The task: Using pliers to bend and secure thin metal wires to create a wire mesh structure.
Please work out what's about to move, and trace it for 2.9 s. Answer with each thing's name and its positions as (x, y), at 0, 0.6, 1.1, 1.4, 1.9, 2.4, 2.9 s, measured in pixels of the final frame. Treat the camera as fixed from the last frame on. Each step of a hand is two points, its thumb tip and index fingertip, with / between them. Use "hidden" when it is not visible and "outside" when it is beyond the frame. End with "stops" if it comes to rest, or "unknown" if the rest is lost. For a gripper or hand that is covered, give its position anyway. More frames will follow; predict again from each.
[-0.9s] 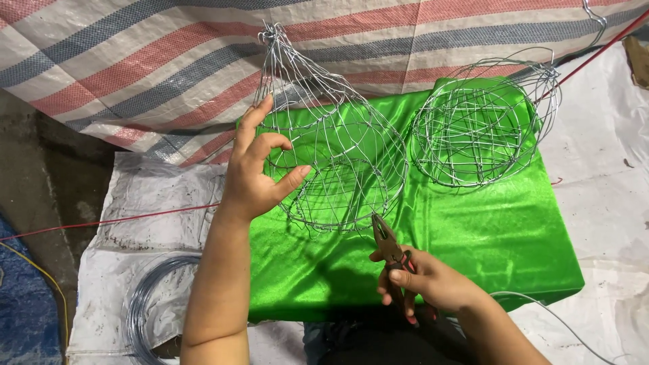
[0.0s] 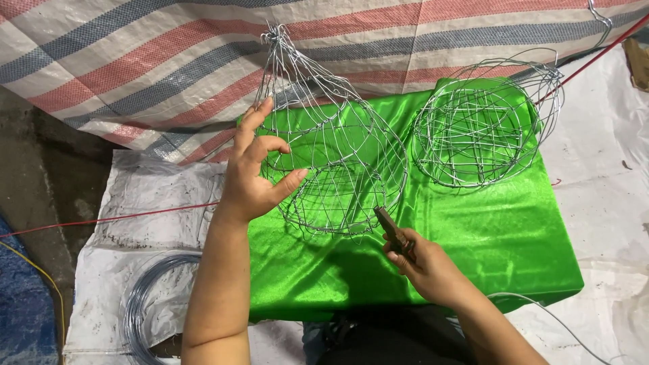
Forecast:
teardrop-shaped wire cage: (332, 153) (334, 153) (335, 158) (341, 170) (346, 187) stops
red-handled pliers: (396, 236) (397, 237) (398, 238) (415, 261) (417, 257) (415, 254) (419, 249)
left hand: (306, 171)/(287, 155) (310, 173)/(290, 156) (313, 179)/(295, 162) (324, 198)/(302, 186) (349, 210)/(322, 208) (340, 208)/(339, 197) (346, 205)/(329, 187)
right hand: (389, 258)/(385, 244) (387, 256)/(393, 245) (393, 261)/(395, 254) (416, 288)/(407, 278) (415, 280)/(398, 269) (412, 275)/(398, 261) (415, 271)/(399, 260)

